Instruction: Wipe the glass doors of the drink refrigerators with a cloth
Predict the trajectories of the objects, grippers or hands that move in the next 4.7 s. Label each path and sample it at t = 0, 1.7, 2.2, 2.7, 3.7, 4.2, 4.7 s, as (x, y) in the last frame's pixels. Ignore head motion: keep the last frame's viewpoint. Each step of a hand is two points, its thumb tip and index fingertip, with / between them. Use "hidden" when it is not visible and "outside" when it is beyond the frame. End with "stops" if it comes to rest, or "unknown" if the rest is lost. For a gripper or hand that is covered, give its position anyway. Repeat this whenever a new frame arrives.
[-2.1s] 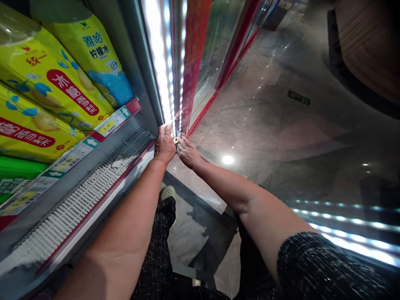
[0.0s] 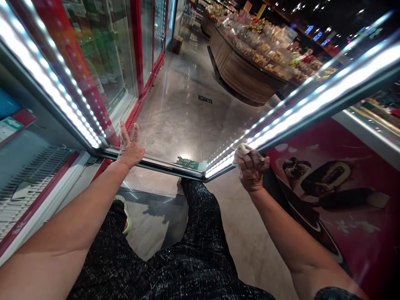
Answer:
beige wiping cloth: (244, 155) hidden hidden hidden outside outside outside
red-framed glass refrigerator door: (188, 88) (174, 113) (179, 117) (220, 83) hidden hidden hidden
left hand: (146, 150)/(138, 125) (187, 152)/(164, 131) (184, 168)/(174, 148) (250, 251)/(222, 213) outside unknown

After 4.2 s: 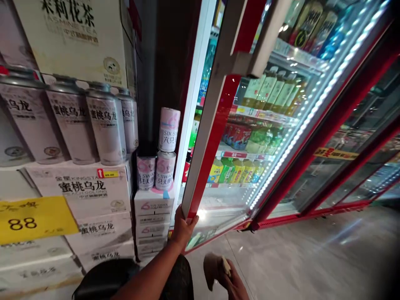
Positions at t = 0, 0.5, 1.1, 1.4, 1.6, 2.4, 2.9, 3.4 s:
beige wiping cloth: (214, 268) (211, 241) (206, 234) (203, 227) (202, 200) (179, 200) (181, 208) (186, 209)
red-framed glass refrigerator door: (266, 117) (257, 121) (236, 147) (213, 171) stops
left hand: (196, 215)/(186, 207) (210, 235)/(207, 221) (189, 199)/(187, 182) (188, 204)/(185, 187) (187, 200)/(182, 187) unknown
right hand: (221, 268)/(217, 261) (209, 242)/(204, 236) (210, 233)/(207, 232) (206, 225)/(204, 224) (204, 202)/(203, 196) (175, 213)/(171, 207) (181, 216)/(176, 213) (188, 216)/(184, 211)

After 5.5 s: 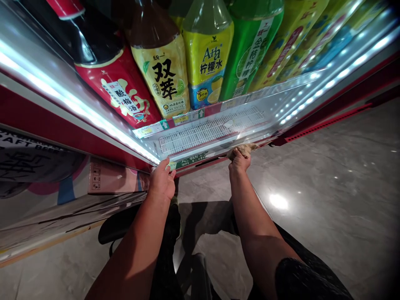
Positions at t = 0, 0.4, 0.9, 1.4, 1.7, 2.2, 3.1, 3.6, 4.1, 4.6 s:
beige wiping cloth: (242, 150) (238, 149) (236, 150) (234, 152) (247, 149) (228, 150) (209, 159) (237, 155) (257, 137) (266, 135)
left hand: (168, 159)/(165, 157) (168, 159)/(164, 158) (169, 159)/(167, 159) (173, 159)/(170, 158) (174, 158)/(170, 157) (201, 160)/(208, 160) (212, 160)/(205, 152) (197, 156)/(194, 151) (187, 159)/(183, 155) (213, 165)/(223, 150)
right hand: (236, 148)/(243, 148) (248, 146)/(243, 143) unknown

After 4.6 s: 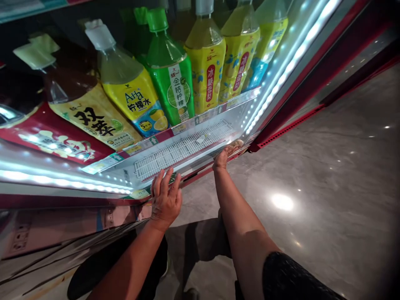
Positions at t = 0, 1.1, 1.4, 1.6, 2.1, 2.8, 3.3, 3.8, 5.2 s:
beige wiping cloth: (232, 148) (260, 123) (264, 122) (266, 115) (259, 121) (226, 138) (213, 151) (201, 160) (160, 182)
left hand: (178, 189)/(181, 173) (182, 180)/(184, 164) (182, 180)/(185, 164) (183, 181)/(185, 164) (185, 182)/(186, 165) (184, 180)/(189, 165) (184, 180)/(189, 167) (180, 190)/(175, 175) (153, 198)/(131, 184)
right hand: (230, 145)/(237, 141) (261, 126)/(268, 118) (265, 121)/(274, 113) (267, 118)/(274, 107) (257, 120)/(259, 113) (220, 145)/(232, 133) (206, 159)/(215, 147) (197, 167)/(196, 156) (161, 190)/(146, 192)

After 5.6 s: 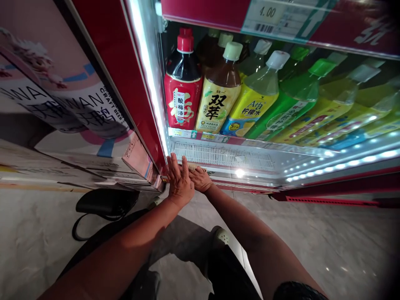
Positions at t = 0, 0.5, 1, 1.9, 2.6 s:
beige wiping cloth: (193, 169) (187, 164) (181, 157) (200, 159) (236, 156)
left hand: (187, 179)/(183, 157) (188, 165)/(166, 144) (183, 162)/(162, 142) (185, 162)/(163, 139) (195, 166)/(187, 143)

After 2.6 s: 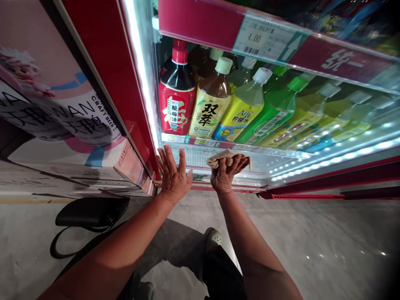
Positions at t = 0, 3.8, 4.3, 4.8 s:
beige wiping cloth: (227, 159) (368, 163) (351, 158) (332, 151)
left hand: (189, 170)/(182, 149) (201, 171)/(195, 149) (200, 173)/(195, 150) (199, 173)/(199, 149)
right hand: (214, 168)/(219, 156) (360, 165)/(375, 149) unknown

